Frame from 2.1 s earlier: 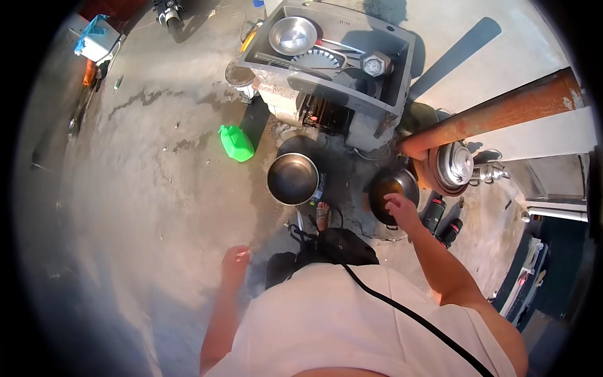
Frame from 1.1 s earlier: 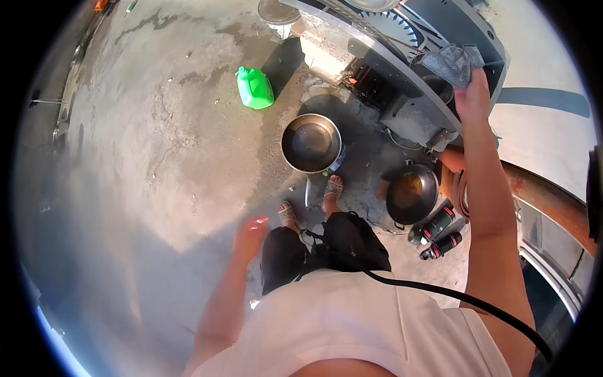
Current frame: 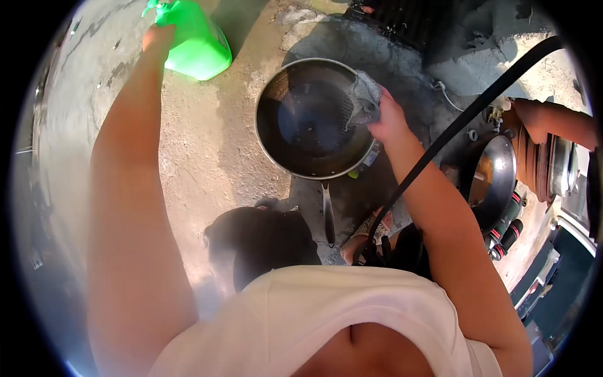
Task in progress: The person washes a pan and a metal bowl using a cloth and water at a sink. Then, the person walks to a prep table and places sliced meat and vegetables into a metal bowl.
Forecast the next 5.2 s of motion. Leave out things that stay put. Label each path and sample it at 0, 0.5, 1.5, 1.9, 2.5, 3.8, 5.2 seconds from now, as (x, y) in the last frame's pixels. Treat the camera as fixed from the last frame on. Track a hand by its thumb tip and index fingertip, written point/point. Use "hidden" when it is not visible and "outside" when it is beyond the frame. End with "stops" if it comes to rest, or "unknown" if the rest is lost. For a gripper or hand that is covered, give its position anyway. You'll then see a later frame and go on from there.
green plastic detergent jug: (196, 43) (192, 79) (198, 81) stops
green pump dispenser cap: (156, 7) (191, 55) (194, 57) (202, 63) hidden (189, 57) (189, 57)
grey mesh dishcloth: (364, 100) (283, 68) (202, 40) (211, 49) (211, 51) (202, 46) (215, 54)
left hand: (175, 23)/(163, 22) (150, 67)/(168, 46) (168, 14)/(159, 4) (195, 13)/outside (202, 14)/outside outside (214, 17)/outside
right hand: (379, 86)/(371, 78) (291, 58)/(283, 43) (203, 27)/(191, 26) (201, 25)/(189, 27) (198, 26)/(189, 30) (203, 27)/(189, 28) (209, 24)/(196, 30)

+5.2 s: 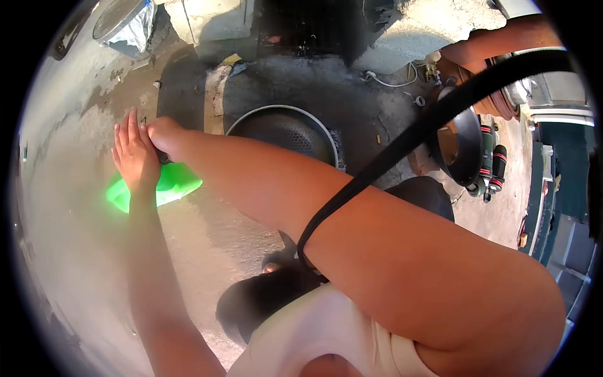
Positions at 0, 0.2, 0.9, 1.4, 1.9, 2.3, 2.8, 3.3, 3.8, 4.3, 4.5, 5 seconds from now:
green plastic detergent jug: (162, 186) (162, 186) (162, 186) (162, 186) (160, 183) (159, 188) (158, 216) (163, 233) stops
green pump dispenser cap: (141, 168) (141, 168) (141, 168) (139, 166) (140, 162) (141, 167) (151, 211) (158, 214) (171, 207) hidden hidden hidden
grey mesh dishcloth: (161, 154) (147, 149) (150, 150) (187, 144) (235, 148) (231, 168) (228, 180) (208, 177) (196, 195) (194, 209) (189, 211) (189, 207)
left hand: (144, 122)/(130, 104) (103, 114)/(94, 97) (119, 145)/(110, 136) (148, 165)/(133, 164) (159, 172)/(141, 159) (163, 171)/(138, 164) (166, 209)/(150, 200) (158, 214)/(154, 203) (144, 173)/(145, 159) (154, 177)/(157, 167) (161, 176)/(168, 163) (149, 174)/(157, 159)
right hand: (143, 127)/(134, 138) (143, 131)/(132, 137) (144, 138)/(131, 140) (191, 126)/(175, 120) (239, 127)/(223, 121) (234, 149)/(218, 142) (230, 163)/(216, 155) (210, 158)/(197, 156) (196, 179)/(184, 177) (190, 196)/(180, 192) (189, 197)/(181, 196) (189, 199)/(187, 195)

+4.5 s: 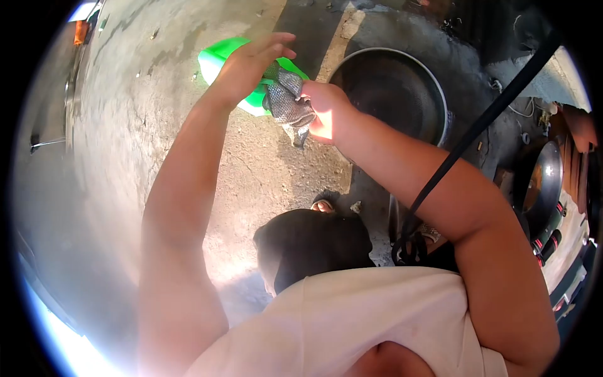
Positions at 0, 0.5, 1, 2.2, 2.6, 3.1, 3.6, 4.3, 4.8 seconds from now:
green pump dispenser cap: hidden hidden (259, 80) (249, 80) (253, 74) (258, 67) (263, 59) hidden hidden
grey mesh dishcloth: (287, 101) (286, 99) (286, 95) (317, 95) (329, 92) (342, 98) (343, 97) (338, 101) (339, 100)
left hand: (280, 49)/(292, 43) (268, 40)/(283, 33) (266, 38)/(281, 34) (236, 56)/(247, 37) (257, 84)/(273, 73) (267, 83)/(259, 71) (256, 80)/(258, 60) (269, 83)/(265, 71) (277, 78)/(265, 67)
right hand: (297, 87)/(286, 83) (293, 90)/(289, 88) (293, 86)/(285, 82) (325, 85)/(314, 81) (338, 83)/(327, 76) (351, 83)/(339, 79) (356, 84)/(344, 80) (349, 88)/(336, 85) (352, 89)/(339, 84)

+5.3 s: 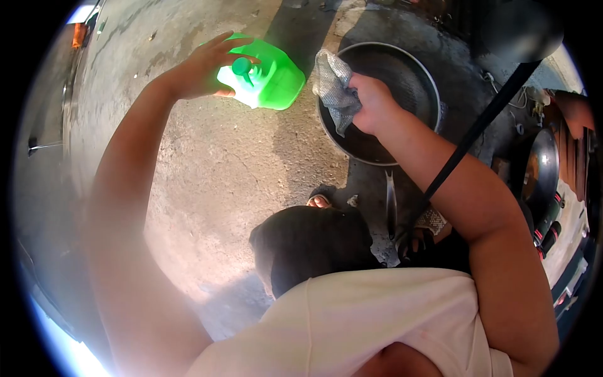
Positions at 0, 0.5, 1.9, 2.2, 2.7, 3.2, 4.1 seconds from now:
green plastic detergent jug: (258, 74) (258, 74) (258, 74) (251, 69) (260, 77) (283, 85) (316, 87)
green pump dispenser cap: (243, 67) (242, 69) (164, 90) (196, 48) (214, 59) (255, 71) (319, 73)
grey mesh dishcloth: (335, 90) (331, 90) (330, 93) (323, 96) (326, 103) (345, 104) (368, 105)
left hand: (230, 77)/(254, 58) (253, 79)/(257, 53) (191, 93)/(192, 84) (197, 53)/(199, 37) (212, 62)/(214, 48) (245, 77)/(253, 63) (297, 72)/(304, 62)
right hand: (342, 76)/(328, 72) (337, 77)/(323, 73) (336, 79)/(321, 76) (329, 84)/(315, 81) (333, 93)/(321, 89) (349, 87)/(334, 90) (372, 85)/(361, 88)

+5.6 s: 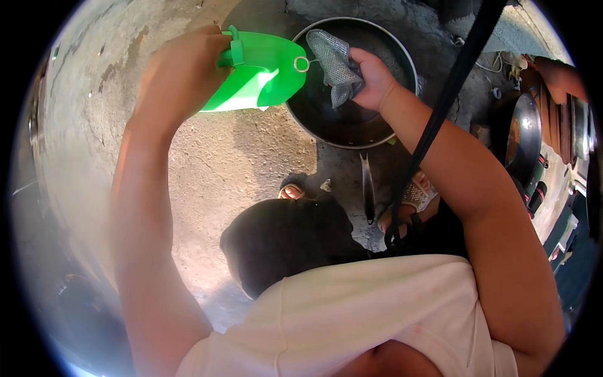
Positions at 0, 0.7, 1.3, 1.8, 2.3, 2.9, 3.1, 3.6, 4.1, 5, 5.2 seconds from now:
green plastic detergent jug: (254, 72) (192, 89) stops
green pump dispenser cap: (234, 52) (78, 100) (174, 68) (179, 67) (170, 70) stops
grey mesh dishcloth: (336, 66) (358, 67) (352, 65) (360, 61) (366, 68) (372, 116) (319, 121) (369, 117) (365, 45) (306, 91) (302, 45)
steel-rimmed frying pan with long handle: (351, 83) (351, 83) (351, 83) (351, 83) (351, 83) (351, 83) (351, 83) (351, 83) (339, 80) (365, 80) (364, 82)
left hand: (220, 62)/(226, 44) (110, 77)/(121, 66) (198, 59)/(188, 46) (210, 73)/(197, 54) (185, 77)/(173, 58) (334, 189)/(344, 179) (352, 193)/(359, 177) (366, 184)/(373, 171) (334, 166)/(329, 174) (327, 152)/(320, 158) (325, 150)/(318, 158)
right hand: (342, 47)/(324, 51) (364, 53)/(351, 56) (357, 48)/(344, 52) (366, 45)/(356, 44) (370, 56)/(362, 51) (376, 127)/(376, 119) (322, 139)/(326, 127) (382, 134)/(375, 127) (393, 56)/(379, 45) (304, 102)/(305, 82) (292, 49)/(293, 45)

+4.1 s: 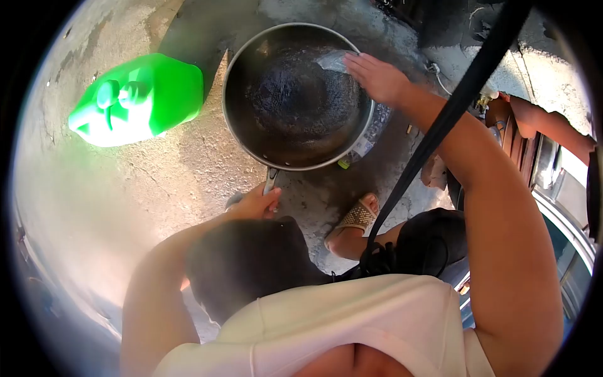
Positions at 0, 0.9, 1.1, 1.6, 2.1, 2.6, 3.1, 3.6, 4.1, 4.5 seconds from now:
grey mesh dishcloth: (334, 62) (261, 110) (265, 56) (280, 49) (368, 76) (373, 132) (338, 43) (329, 66) (295, 62) (300, 78)
steel-rimmed frying pan with long handle: (299, 96) (317, 97) (317, 98) (321, 98) stops
left hand: (283, 191)/(277, 199) (277, 176)/(270, 180) (275, 175)/(267, 181) (277, 173)/(267, 174) stops
right hand: (362, 79)/(349, 65) (258, 122)/(262, 99) (253, 60)/(256, 55) (273, 49)/(275, 47) (391, 77)/(382, 73) (393, 144)/(385, 136) (358, 38)/(352, 36) (352, 65)/(349, 61) (296, 83)/(289, 75) (314, 99)/(307, 95)

